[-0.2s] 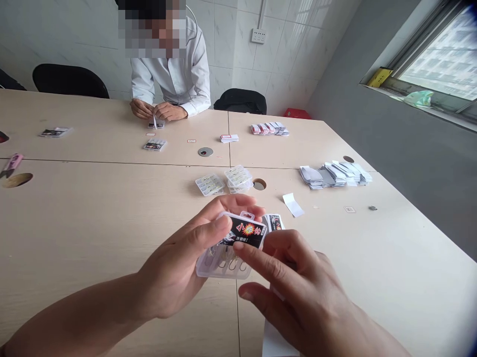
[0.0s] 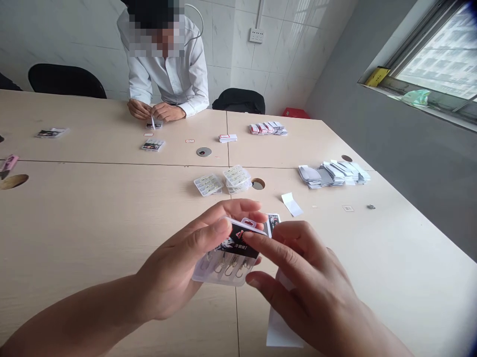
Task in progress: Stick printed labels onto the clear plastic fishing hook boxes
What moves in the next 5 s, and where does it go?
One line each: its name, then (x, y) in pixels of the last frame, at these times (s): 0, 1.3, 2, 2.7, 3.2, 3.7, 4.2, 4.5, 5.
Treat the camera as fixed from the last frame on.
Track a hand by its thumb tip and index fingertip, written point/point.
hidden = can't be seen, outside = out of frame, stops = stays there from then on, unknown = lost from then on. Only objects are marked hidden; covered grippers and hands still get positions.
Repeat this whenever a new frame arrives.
clear hook box with black label: (227, 252) (260, 271) (230, 291) (214, 282) (213, 283) (215, 277) (219, 275) (219, 279) (220, 275)
white label backing paper: (283, 325) hidden (263, 323) (264, 336) (270, 341) (271, 334) (276, 340) (286, 350) (276, 328)
left hand: (225, 213)/(256, 212) (235, 217)/(259, 232) (227, 288)/(236, 269) (208, 274)/(221, 265) (213, 299)/(225, 267) (213, 309)/(211, 242) (216, 301)/(213, 247) (217, 311)/(213, 251) (221, 303)/(206, 243)

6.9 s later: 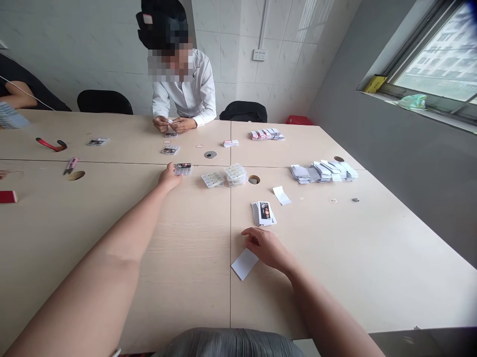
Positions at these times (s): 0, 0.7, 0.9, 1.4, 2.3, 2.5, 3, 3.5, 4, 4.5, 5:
white label backing paper: (245, 263) (245, 263) (244, 264) (245, 263) (244, 263) (245, 263) (246, 262) (287, 196) stops
clear hook box with yellow-corded hooks: (213, 178) (214, 178) (213, 178) (214, 179) (216, 180) (215, 178) (208, 200) (215, 213) (229, 225) (246, 216) (245, 215)
left hand: (183, 170)/(179, 165) (215, 179)/(213, 171) (213, 178)/(212, 171) (216, 180)/(217, 172) (216, 181)/(216, 174) (215, 179)/(215, 172) (215, 208)/(200, 176) (220, 221)/(211, 194) (231, 240)/(219, 197) (245, 244)/(243, 176) (231, 204)/(240, 196)
right hand: (241, 242)/(242, 238) (241, 242)/(242, 238) (241, 243)/(242, 238) (242, 242)/(242, 238) (241, 242)/(242, 238) (241, 243)/(242, 238) (246, 249)/(244, 242) (287, 195)/(289, 191) (252, 238)/(259, 201) (253, 253)/(255, 191) (258, 247)/(250, 188)

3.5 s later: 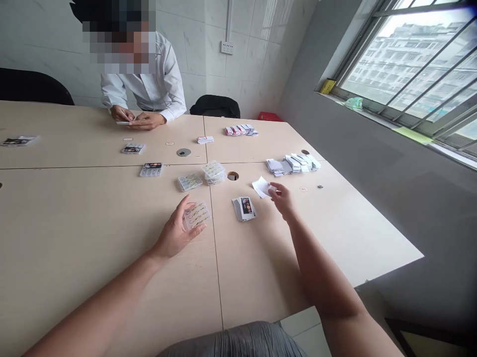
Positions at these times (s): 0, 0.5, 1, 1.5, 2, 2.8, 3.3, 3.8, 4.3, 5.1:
clear hook box with yellow-corded hooks: (196, 215) (214, 226) (232, 218) (231, 226) (230, 217) (221, 225) (216, 230) (213, 236) stops
left hand: (202, 223)/(189, 196) (216, 241)/(199, 198) (233, 243)/(227, 174) (214, 204)/(223, 194) (206, 196)/(224, 191) (208, 187)/(238, 185) (210, 190)/(240, 191) (212, 194)/(241, 202) (217, 197)/(242, 209) (214, 196)/(238, 207)
right hand: (265, 189)/(267, 184) (238, 236)/(241, 198) (242, 251)/(239, 188) (247, 244)/(233, 186) (245, 209)/(243, 210) (245, 211)/(239, 197) (241, 219)/(224, 198) (241, 216)/(226, 201) (245, 218)/(226, 201) (239, 218)/(225, 210)

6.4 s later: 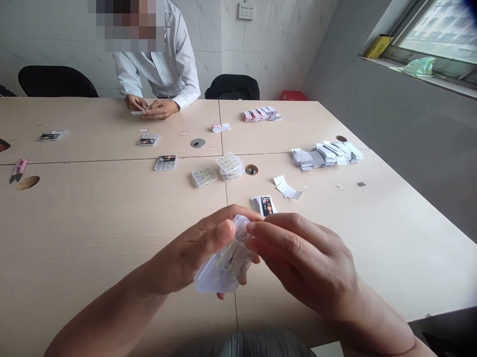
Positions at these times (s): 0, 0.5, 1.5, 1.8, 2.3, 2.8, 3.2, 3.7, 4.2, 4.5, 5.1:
clear hook box with yellow-corded hooks: (225, 257) (225, 257) (226, 258) (227, 257) (226, 258) (226, 259) (228, 264) (233, 262) (231, 259) (225, 268) (230, 258)
left hand: (231, 221)/(264, 232) (230, 222)/(264, 234) (229, 220)/(263, 233) (231, 218)/(263, 231) (230, 219)/(264, 227) (229, 220)/(264, 227) (225, 220)/(264, 232) (252, 238)/(265, 227) (224, 207)/(269, 235) (221, 204)/(271, 243) (222, 205)/(271, 236)
right hand: (267, 243)/(244, 231) (267, 243)/(243, 225) (269, 241)/(243, 228) (266, 242)/(247, 235) (264, 243)/(249, 236) (263, 243)/(249, 240) (260, 248)/(255, 225) (265, 236)/(258, 240) (292, 211)/(286, 221) (283, 212)/(283, 220) (278, 237)/(267, 231)

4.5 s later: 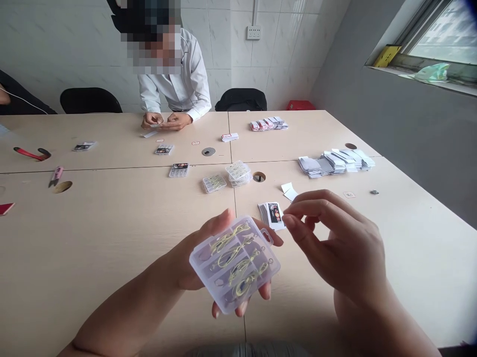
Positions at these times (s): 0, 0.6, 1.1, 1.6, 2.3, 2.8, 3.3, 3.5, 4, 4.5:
clear hook box with yellow-corded hooks: (235, 264) (239, 256) (240, 249) (239, 243) (234, 242) (223, 244) (215, 237) (216, 240) (215, 243) (212, 250)
left hand: (232, 206)/(277, 244) (232, 206)/(278, 238) (241, 210)/(273, 230) (240, 212)/(266, 226) (225, 203)/(263, 219) (216, 191)/(263, 225) (210, 187)/(263, 217) (211, 188)/(263, 221) (209, 191)/(265, 225) (206, 191)/(265, 230)
right hand: (288, 215)/(288, 222) (283, 238)/(273, 231) (252, 277)/(236, 245) (250, 277)/(233, 254) (248, 298)/(241, 295) (293, 220)/(307, 233) (288, 220)/(290, 223) (272, 227)/(273, 218) (269, 224)/(272, 217) (269, 223)/(271, 216)

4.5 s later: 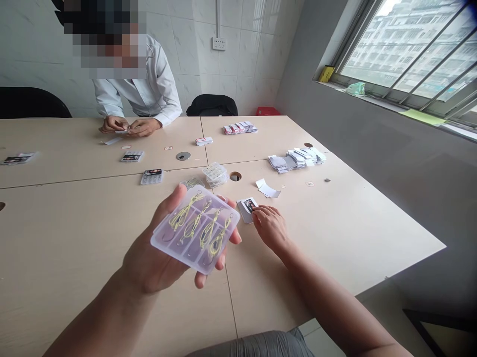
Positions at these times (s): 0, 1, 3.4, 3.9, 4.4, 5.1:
clear hook box with yellow-corded hooks: (196, 229) (198, 206) (208, 272) (206, 242) (205, 218) (214, 220)
black printed label on white backing: (250, 207) (266, 199) (232, 210) (234, 209) (240, 215) (230, 203)
left hand: (187, 183)/(238, 208) (189, 187)/(220, 183) (208, 292)/(235, 223) unknown
right hand: (248, 216)/(250, 210) (270, 202)/(265, 201) (248, 211)/(245, 209) (244, 212)/(246, 210) (244, 216)/(246, 209) (245, 209)/(243, 206)

